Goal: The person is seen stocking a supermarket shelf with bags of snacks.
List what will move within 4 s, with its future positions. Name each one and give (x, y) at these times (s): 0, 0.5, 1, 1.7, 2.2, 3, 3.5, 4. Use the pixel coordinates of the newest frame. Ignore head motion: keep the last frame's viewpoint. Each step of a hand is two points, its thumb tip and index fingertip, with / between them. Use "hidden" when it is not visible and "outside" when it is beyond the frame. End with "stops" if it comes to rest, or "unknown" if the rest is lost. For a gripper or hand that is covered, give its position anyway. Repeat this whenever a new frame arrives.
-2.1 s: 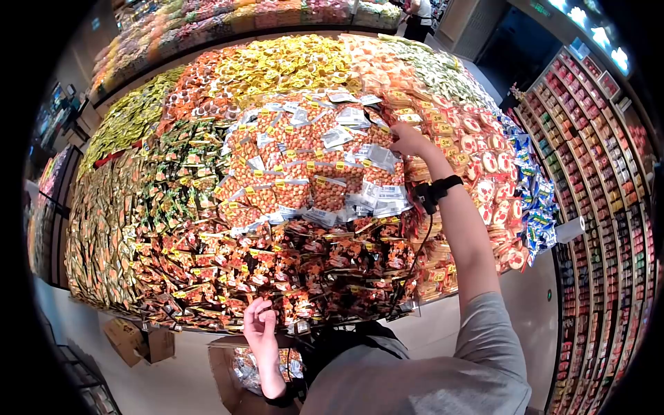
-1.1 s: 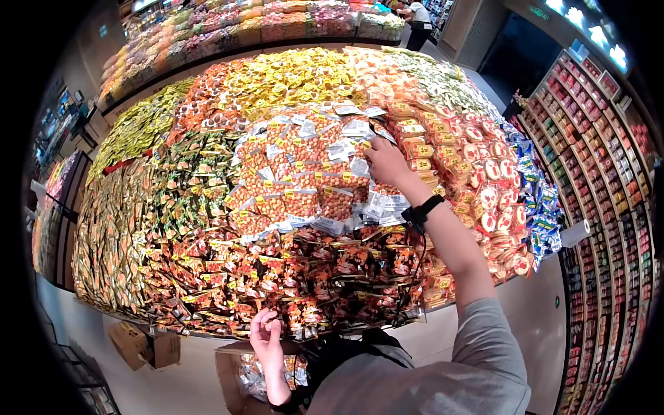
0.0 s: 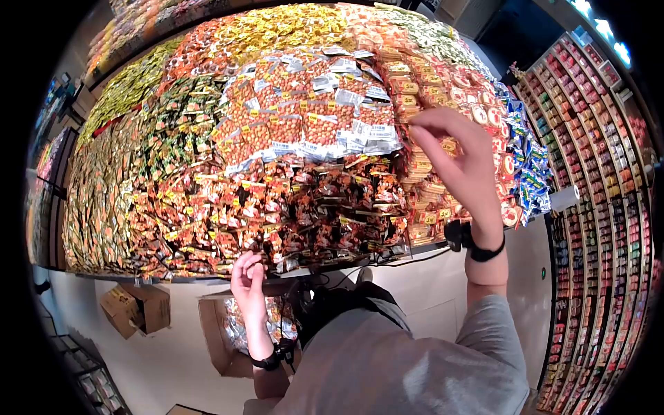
left hand: (256, 261)/(248, 248) (266, 333)/(255, 326) (268, 325)/(259, 325) (266, 310)/(249, 308) (259, 303)/(251, 309) (267, 294)/(263, 294) (293, 287)/(286, 287) (284, 304)/(281, 302)
right hand: (422, 142)/(425, 133) (430, 302)/(428, 293) (376, 324)/(372, 318) (333, 322)/(332, 317) (325, 316)/(324, 311) (331, 316)/(331, 310) stops

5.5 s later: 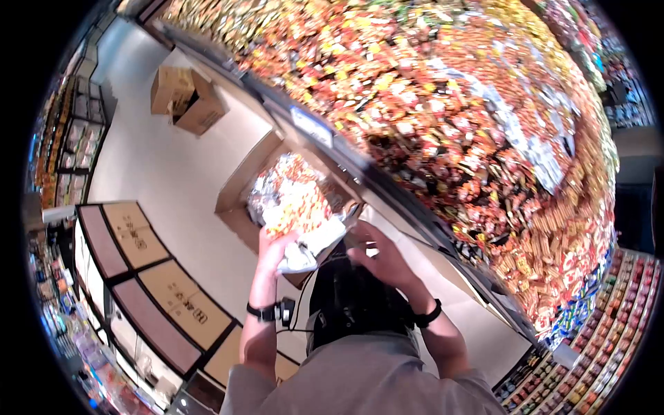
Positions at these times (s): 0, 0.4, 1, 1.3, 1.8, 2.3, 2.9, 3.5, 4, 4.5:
orange and white peanut bag: (296, 215) (441, 309) (637, 162) (598, 89) (597, 77) (597, 77) (597, 77) hidden hidden hidden
orange and white peanut bag: hidden hidden (459, 163) (466, 118) (474, 119) (525, 91) (557, 83) (541, 58) (557, 52) (557, 52)
orange and white peanut bag: hidden hidden hidden hidden hidden hidden (429, 111) (401, 112) (477, 95) (524, 93)
orange and white peanut bag: hidden hidden (483, 204) (493, 154) (504, 151) (534, 126) hidden hidden hidden hidden
orange and white peanut bag: (297, 259) (367, 317) (416, 225) (427, 178) (442, 182) (478, 148) (432, 161) (409, 160) (481, 147) (467, 150)
left hand: (295, 239)/(290, 224) (382, 288)/(377, 266) (442, 183)/(433, 155) (450, 149)/(441, 128) (463, 136)/(453, 120) (488, 118)/(482, 104) (444, 126)/(436, 114) (417, 118)/(408, 110) (487, 118)/(491, 104) (474, 115)/(473, 96)
right hand: (342, 251)/(344, 228) (408, 301)/(413, 271) (597, 151)/(591, 146) (579, 95)/(576, 100) (559, 100)/(555, 97) (532, 130)/(531, 115) (560, 79)/(554, 81) (542, 63)/(545, 66) (514, 115)/(505, 102) (537, 97)/(541, 101)

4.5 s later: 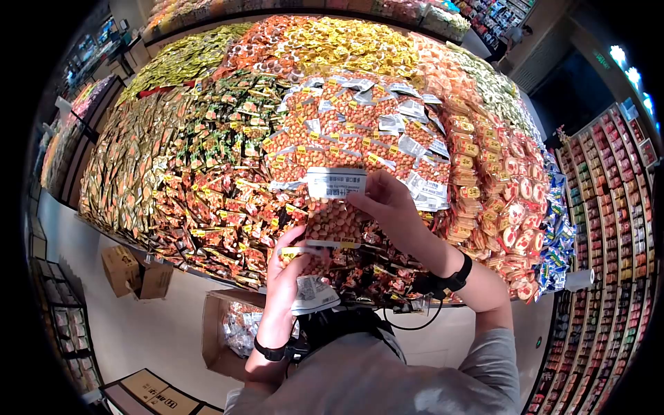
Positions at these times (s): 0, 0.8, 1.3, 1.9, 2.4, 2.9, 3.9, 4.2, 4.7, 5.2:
orange and white peanut bag: hidden (375, 269) (432, 103) (397, 113) (397, 113) hidden hidden hidden hidden hidden
orange and white peanut bag: (313, 288) (312, 298) (309, 284) (340, 258) (342, 240) (417, 109) hidden hidden hidden hidden
left hand: (305, 256)/(301, 231) (339, 262)/(340, 257) (295, 232)/(303, 229) (311, 205)/(331, 203) (314, 216)/(332, 209) (285, 237)/(307, 233) (316, 290)/(324, 285) (374, 329)/(377, 322) (336, 361)/(337, 355) (355, 358)/(354, 352)
right hand: (351, 197)/(360, 192) (375, 263)/(357, 248) (434, 109)/(440, 105) (354, 261)/(352, 251) (357, 255)/(353, 237) (430, 112)/(437, 104) (474, 307)/(472, 293) (472, 317)/(469, 306) (416, 319)/(414, 316) (419, 314)/(417, 308)

